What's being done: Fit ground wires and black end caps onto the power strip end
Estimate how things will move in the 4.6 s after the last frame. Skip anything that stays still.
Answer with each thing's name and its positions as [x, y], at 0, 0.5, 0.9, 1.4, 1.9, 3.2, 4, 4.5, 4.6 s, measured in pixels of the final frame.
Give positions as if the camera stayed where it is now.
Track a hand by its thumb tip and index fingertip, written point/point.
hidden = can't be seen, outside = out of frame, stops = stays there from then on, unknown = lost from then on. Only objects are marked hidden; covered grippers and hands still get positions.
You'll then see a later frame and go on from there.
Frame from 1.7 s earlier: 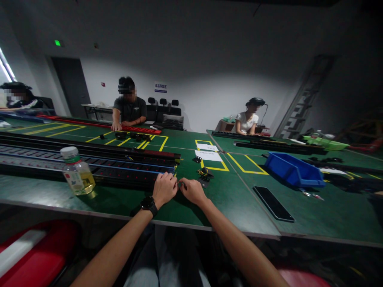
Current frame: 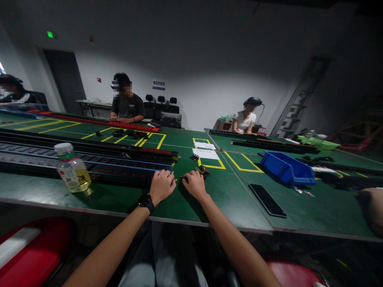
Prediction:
left hand: [174, 180]/[172, 182] [174, 182]/[174, 179] [175, 179]/[176, 177] [168, 172]/[170, 169] [170, 174]/[170, 174] [172, 173]/[169, 176] [173, 174]/[170, 179] [173, 181]/[173, 181] [173, 181]/[173, 180]
right hand: [185, 178]/[184, 177] [183, 177]/[180, 175] [179, 178]/[176, 177] stops

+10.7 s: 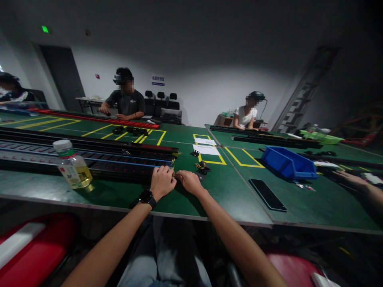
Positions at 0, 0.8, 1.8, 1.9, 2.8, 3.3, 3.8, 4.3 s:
black end cap: [203, 166] [203, 166] [203, 166] [203, 166] [202, 166] [211, 167] [213, 165] [215, 163]
right hand: [179, 176]/[175, 176] [179, 176]/[175, 177] [184, 177]/[181, 176] [184, 177]/[181, 176] [208, 172]/[204, 172] [211, 167]/[212, 169] unknown

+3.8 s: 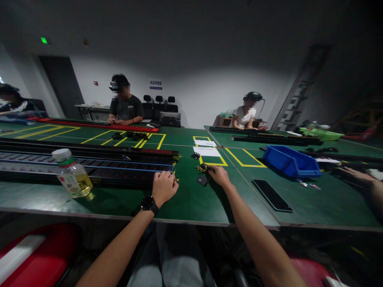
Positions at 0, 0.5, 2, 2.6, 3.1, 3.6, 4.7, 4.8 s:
black end cap: [215, 167] [217, 165] [207, 171] [207, 172] [222, 164] [218, 161] [219, 169] [219, 170]

